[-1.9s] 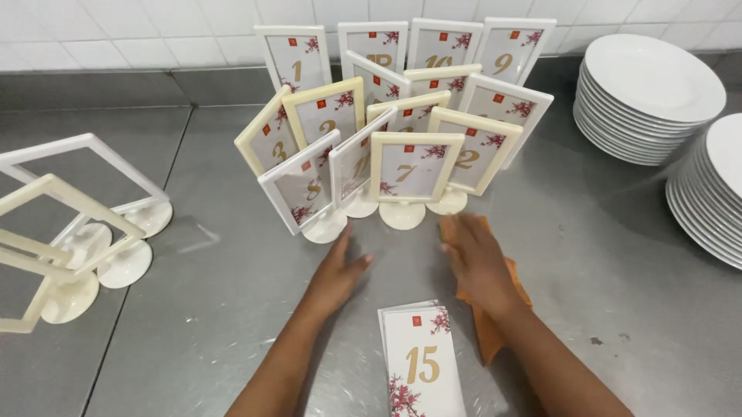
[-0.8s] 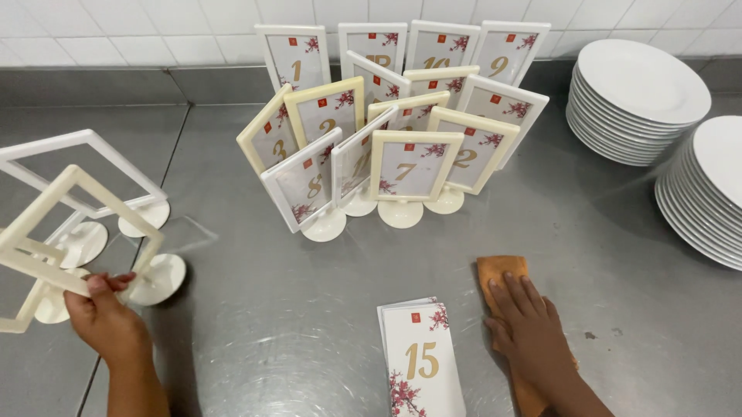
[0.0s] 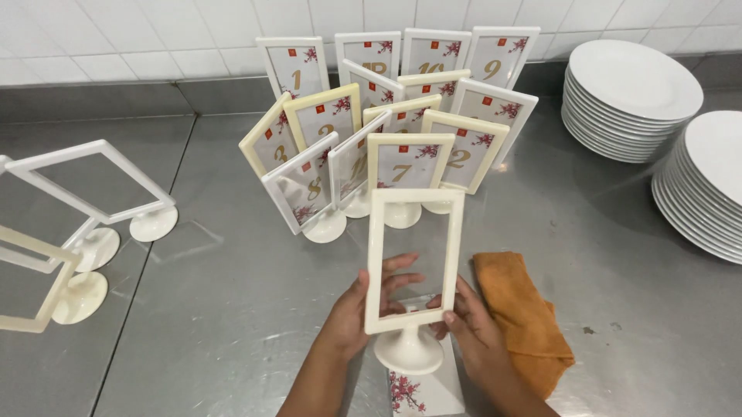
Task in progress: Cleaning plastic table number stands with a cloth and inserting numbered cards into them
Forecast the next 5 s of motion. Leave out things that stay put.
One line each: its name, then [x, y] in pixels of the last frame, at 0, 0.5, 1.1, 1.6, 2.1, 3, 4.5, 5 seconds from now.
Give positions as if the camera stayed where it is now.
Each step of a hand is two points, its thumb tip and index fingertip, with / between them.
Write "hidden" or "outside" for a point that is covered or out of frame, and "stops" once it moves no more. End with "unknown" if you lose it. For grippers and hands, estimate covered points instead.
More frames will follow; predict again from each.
empty cream plastic frame stand: [413, 266] [401, 258] [390, 248] [385, 251] [393, 257] [402, 252] [396, 263] [390, 260]
orange cloth: [522, 319] [525, 305] [398, 330] [432, 331] [433, 321] [378, 329] [417, 296] [424, 292]
left hand: [365, 271]/[411, 260] [360, 266]/[421, 243] [346, 254]/[412, 236] [343, 263]/[405, 236] [350, 266]/[403, 233] [359, 271]/[414, 245] [355, 274]/[410, 246] [351, 271]/[404, 242]
right hand: [448, 314]/[450, 273] [467, 301]/[471, 262] [437, 338]/[398, 332] [467, 334]/[430, 316] [462, 323]/[433, 315] [393, 347]/[372, 336] [443, 307]/[418, 300] [462, 336]/[420, 304]

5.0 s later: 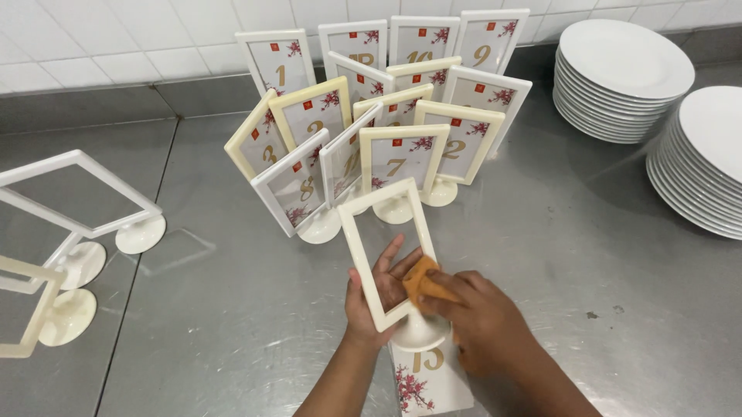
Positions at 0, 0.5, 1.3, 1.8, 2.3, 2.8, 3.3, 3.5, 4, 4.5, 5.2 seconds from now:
empty cream plastic frame stand: [391, 257] [412, 269] [374, 248] [407, 274] [407, 279] [407, 285] [410, 270] [406, 288] [399, 271] [405, 258] [377, 250]
orange cloth: [427, 287] [451, 243] [427, 266] [420, 229] [410, 229] [406, 226] [443, 219] [400, 224] [398, 221] [367, 258] [457, 261]
left hand: [350, 270]/[402, 237] [366, 277]/[421, 243] [333, 261]/[389, 226] [368, 285]/[418, 250] [375, 285]/[423, 253] [379, 287]/[422, 263] [365, 274]/[424, 246] [374, 269]/[433, 256] [353, 260]/[414, 241] [344, 257]/[410, 233] [330, 262]/[391, 225]
right hand: [467, 329]/[423, 299] [469, 264]/[453, 228] [453, 290]/[424, 270] [443, 264]/[421, 229] [442, 264]/[411, 236] [424, 261]/[400, 236] [460, 247]/[439, 206] [429, 260]/[398, 238] [433, 264]/[414, 229] [400, 296]/[372, 270] [492, 295]/[461, 268]

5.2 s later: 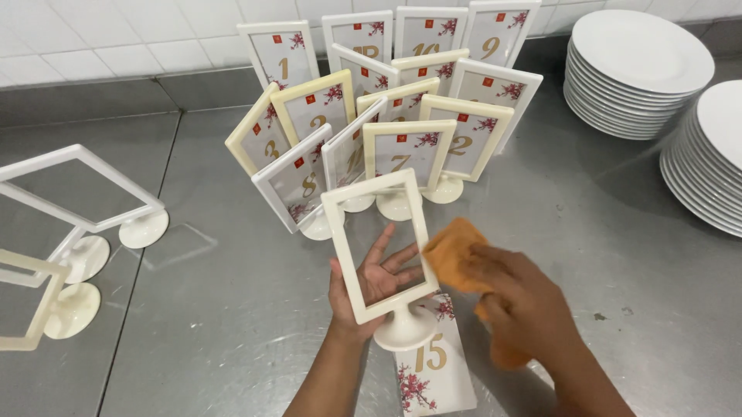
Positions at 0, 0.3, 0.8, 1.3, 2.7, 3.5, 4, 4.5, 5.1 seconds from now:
empty cream plastic frame stand: [380, 249] [382, 250] [375, 240] [396, 234] [384, 245] [379, 246] [390, 250] [387, 249] [382, 248]
orange cloth: [461, 262] [499, 256] [514, 280] [514, 280] [442, 311] [402, 341] [431, 318] [431, 305] [433, 294]
left hand: [331, 261]/[394, 224] [333, 262]/[396, 226] [360, 293]/[363, 223] [333, 263]/[414, 240] [343, 264]/[398, 226] [341, 275]/[392, 226] [353, 282]/[401, 231] [349, 276]/[397, 228] [347, 274]/[395, 229]
right hand: [497, 297]/[466, 268] [474, 295]/[489, 251] [395, 317]/[397, 303] [454, 276]/[445, 255] [476, 316]/[445, 302] [433, 344]/[394, 342] [459, 321]/[430, 321] [452, 309]/[438, 309] [455, 301]/[435, 287]

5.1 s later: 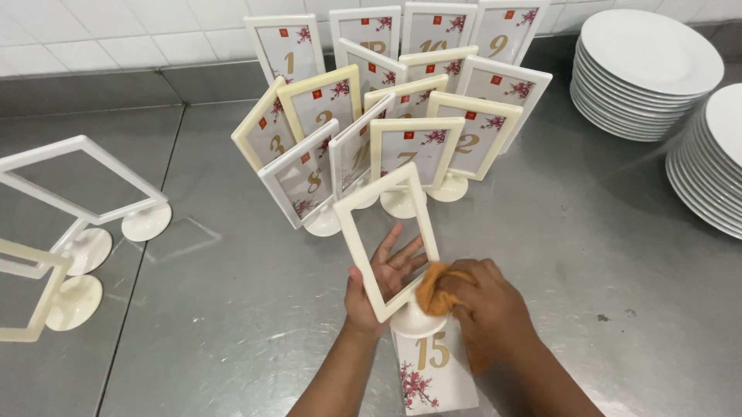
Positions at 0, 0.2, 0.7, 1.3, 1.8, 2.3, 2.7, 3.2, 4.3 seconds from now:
empty cream plastic frame stand: [387, 244] [384, 242] [387, 243] [389, 244] [392, 246] [417, 259] [399, 248] [389, 247] [423, 265]
orange cloth: [437, 292] [450, 271] [435, 277] [427, 275] [424, 283] [454, 236] [452, 255] [434, 245] [457, 200]
left hand: [353, 270]/[400, 225] [352, 269]/[398, 222] [352, 270]/[397, 224] [354, 268]/[399, 226] [358, 268]/[401, 225] [381, 281]/[426, 236] [359, 266]/[408, 226] [350, 267]/[407, 229] [392, 284]/[430, 239]
right hand: [459, 299]/[440, 284] [486, 295]/[460, 257] [461, 298]/[436, 282] [457, 296]/[429, 277] [445, 304]/[422, 287] [481, 266]/[453, 224] [482, 280]/[448, 246] [440, 283]/[428, 259] [467, 237]/[461, 205]

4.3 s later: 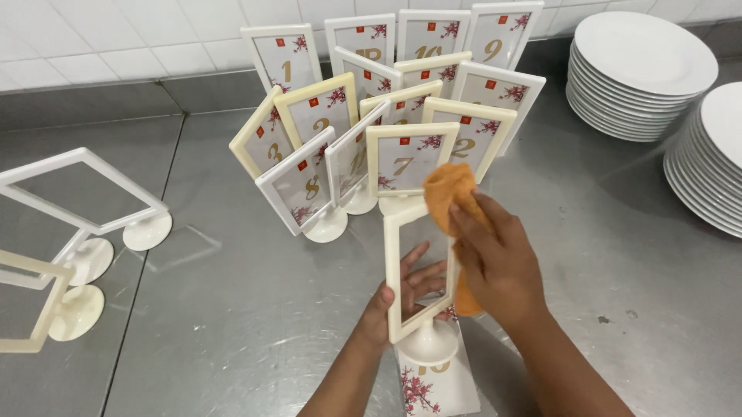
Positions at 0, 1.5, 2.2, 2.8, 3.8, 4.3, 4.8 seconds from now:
empty cream plastic frame stand: [421, 271] [422, 273] [419, 280] [415, 279] [416, 263] [388, 254] [375, 248]
orange cloth: [452, 206] [433, 203] [413, 213] [410, 218] [389, 282] [422, 298] [488, 254]
left hand: [390, 291]/[428, 245] [378, 273]/[427, 241] [391, 272]/[440, 256] [380, 270]/[433, 257] [377, 269]/[415, 241] [339, 265]/[397, 229] [333, 270]/[390, 223]
right hand: [463, 242]/[456, 211] [459, 241]/[440, 215] [435, 251]/[408, 231] [432, 261]/[405, 237] [412, 319]/[389, 304] [445, 338]/[416, 331] [484, 302]/[480, 265]

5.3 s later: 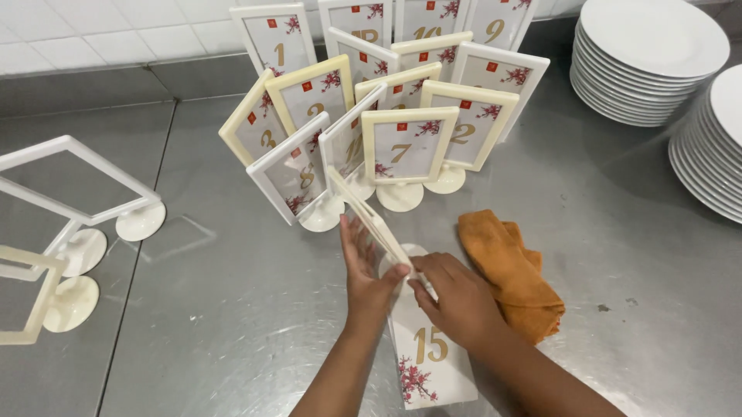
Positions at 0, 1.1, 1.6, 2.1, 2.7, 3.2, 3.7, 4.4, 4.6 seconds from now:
empty cream plastic frame stand: [373, 229] [410, 181] [409, 171] stops
orange cloth: [510, 273] [510, 273] [510, 273] [510, 273] [510, 273] [490, 250] [393, 257] [411, 245] [450, 237]
clear plastic sheet: [434, 350] [434, 350] [434, 350] [428, 337] [420, 300] [404, 285] [407, 280] [420, 286] [428, 289]
cream stand with number 7 card: [406, 146] [426, 130] [437, 123] stops
cream stand with number 12 card: [468, 126] [493, 129] [503, 130] stops
left hand: [404, 268]/[342, 218] [379, 243]/[359, 201] [409, 255]/[392, 220] [408, 308]/[405, 284] [392, 257]/[441, 258] [369, 251]/[418, 231] [379, 256]/[420, 233] [387, 270]/[426, 250] [393, 270]/[431, 242]
right hand: [415, 282]/[413, 266] [442, 202]/[441, 196] [443, 198]/[446, 174] [439, 319]/[431, 285] [460, 263]/[461, 244] [484, 284]/[485, 244] [421, 309]/[393, 287] [423, 292]/[399, 265] [468, 265]/[448, 232]

